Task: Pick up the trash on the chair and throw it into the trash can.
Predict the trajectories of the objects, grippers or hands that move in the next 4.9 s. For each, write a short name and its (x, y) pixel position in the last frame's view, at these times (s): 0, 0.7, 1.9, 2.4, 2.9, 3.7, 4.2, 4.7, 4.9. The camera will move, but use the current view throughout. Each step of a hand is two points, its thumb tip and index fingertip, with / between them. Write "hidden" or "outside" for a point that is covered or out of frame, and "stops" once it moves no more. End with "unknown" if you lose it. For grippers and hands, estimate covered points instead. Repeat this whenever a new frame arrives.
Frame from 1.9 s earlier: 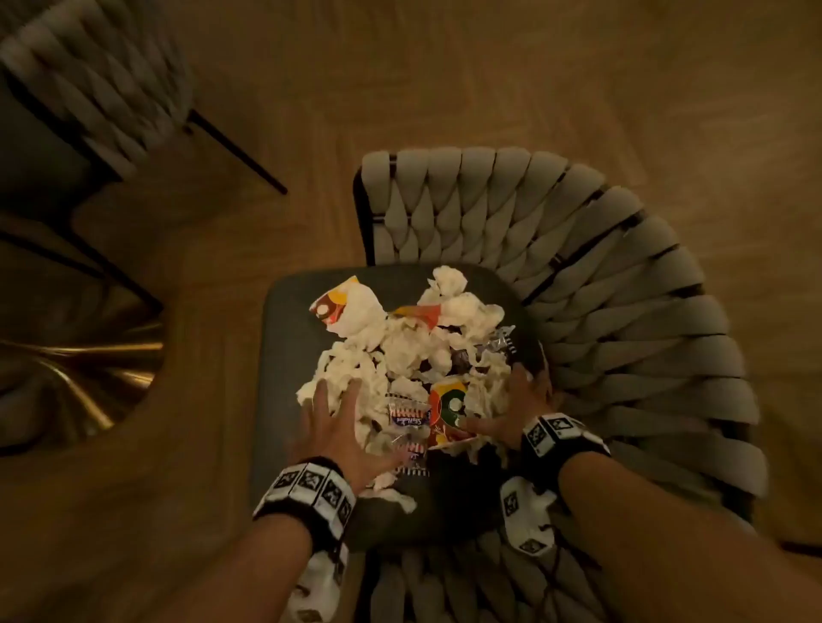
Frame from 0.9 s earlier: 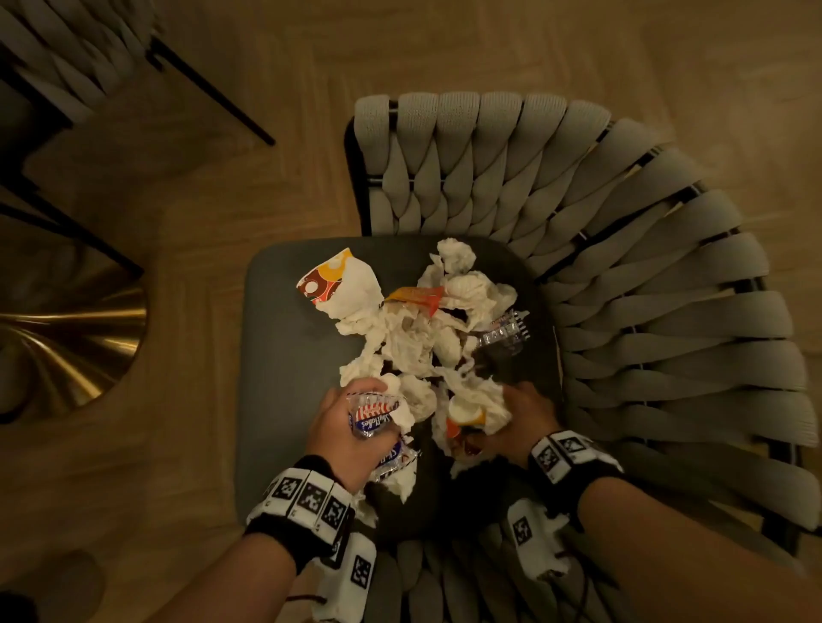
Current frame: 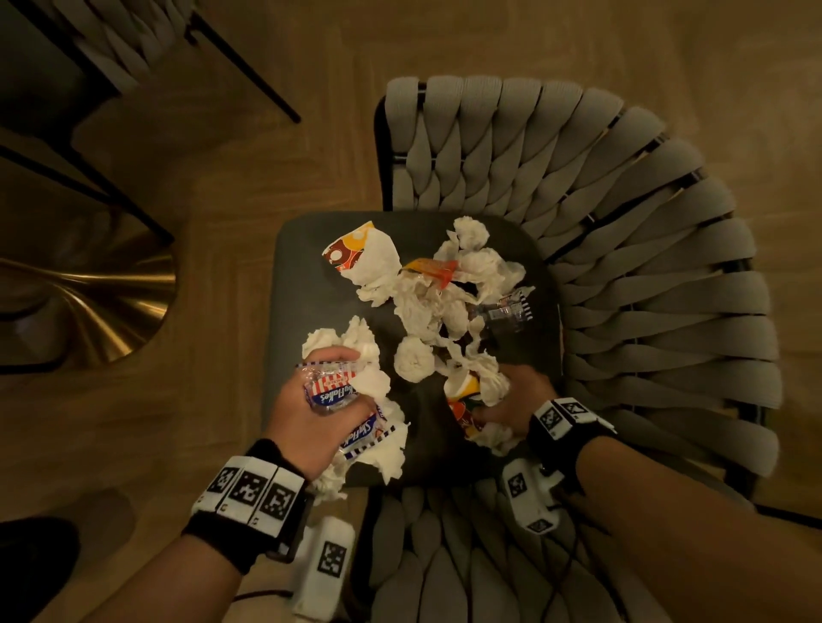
tissues with blue striped wrappers: (349, 398) outside outside outside outside hidden hidden hidden hidden
crushed colorful cup bundled in tissues: (473, 397) (460, 409) outside outside outside outside (13, 574) stops
left hand: (370, 407)/(363, 360) (91, 616)/(49, 525) outside outside outside outside outside outside outside
right hand: (469, 413)/(480, 384) (441, 498)/(438, 404) outside outside outside outside outside outside outside

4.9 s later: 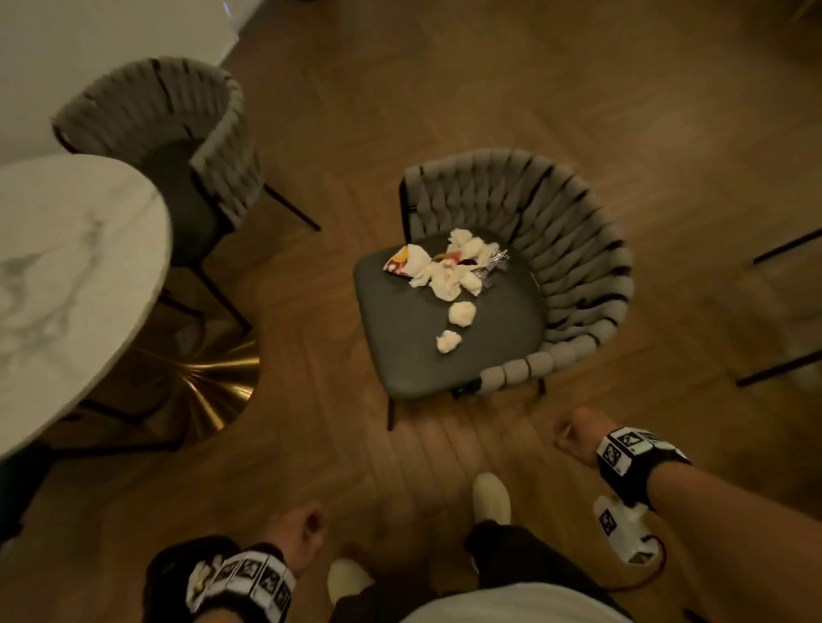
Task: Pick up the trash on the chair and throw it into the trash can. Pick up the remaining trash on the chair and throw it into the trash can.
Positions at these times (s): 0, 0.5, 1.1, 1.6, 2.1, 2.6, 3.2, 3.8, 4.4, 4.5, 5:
tissues with orange and silver wrappers: (459, 268) (459, 268) (459, 268) (452, 272) (456, 266) (450, 261) (458, 273) (458, 266) (450, 264) (452, 266) (404, 320)
small crumpled tissue ball: (448, 342) (448, 342) (451, 357) hidden hidden hidden hidden (343, 390) stops
left hand: (329, 535)/(334, 527) (403, 379)/(409, 375) (447, 359)/(469, 329) (471, 325)/(484, 307) (474, 326)/(478, 303) (460, 284)/(452, 254) (461, 296)/(461, 280) (452, 271)/(452, 257) (445, 269)/(444, 255) (446, 269)/(445, 255) (417, 338)/(409, 311)
right hand: (555, 444)/(558, 441) (520, 305)/(523, 307) (486, 285)/(461, 246) (485, 285)/(473, 274) (502, 248)/(492, 238) (473, 245)/(447, 233) (473, 263)/(462, 253) (486, 276)/(484, 271) (475, 271)/(473, 265) (480, 271)/(477, 265) (434, 302)/(420, 294)

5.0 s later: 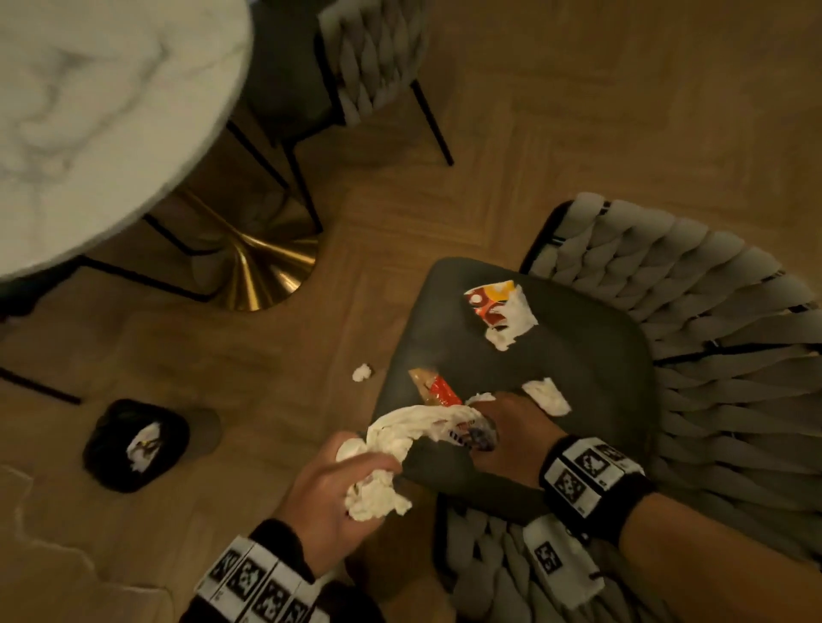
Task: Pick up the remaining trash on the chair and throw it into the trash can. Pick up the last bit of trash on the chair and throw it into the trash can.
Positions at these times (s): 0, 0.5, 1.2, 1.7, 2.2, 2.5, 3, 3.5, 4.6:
tissues with orange and silver wrappers: (416, 434) (99, 486) (133, 440) (140, 447) stops
left hand: (391, 521)/(404, 480) (13, 574)/(11, 538) (100, 473)/(90, 438) unknown
right hand: (466, 457)/(462, 415) (96, 508)/(104, 491) (88, 465)/(105, 441) unknown

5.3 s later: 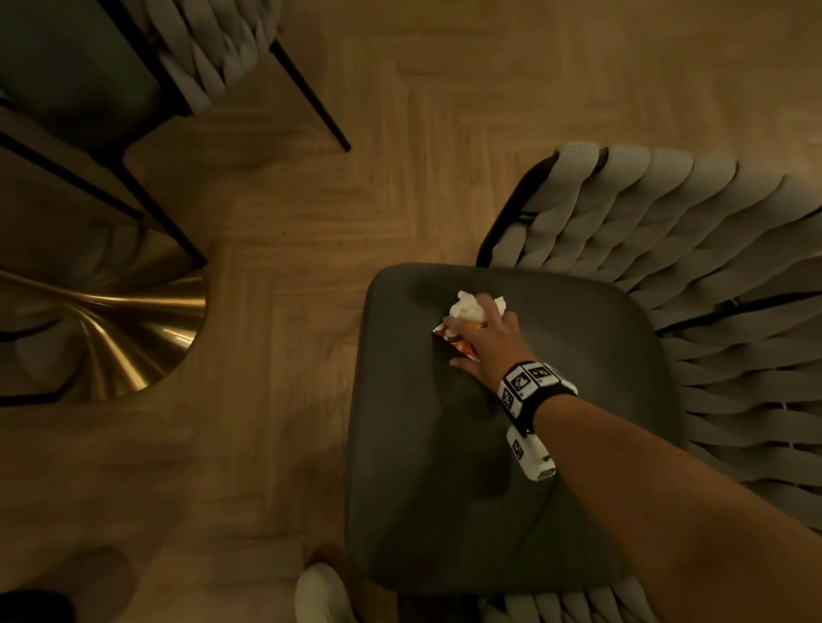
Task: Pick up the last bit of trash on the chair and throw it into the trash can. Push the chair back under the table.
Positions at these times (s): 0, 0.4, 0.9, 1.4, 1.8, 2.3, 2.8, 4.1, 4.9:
gray woven-back chair: (584, 398) (584, 398) (584, 398) (584, 398) (584, 398) (584, 398) (584, 398) (606, 426) (451, 548)

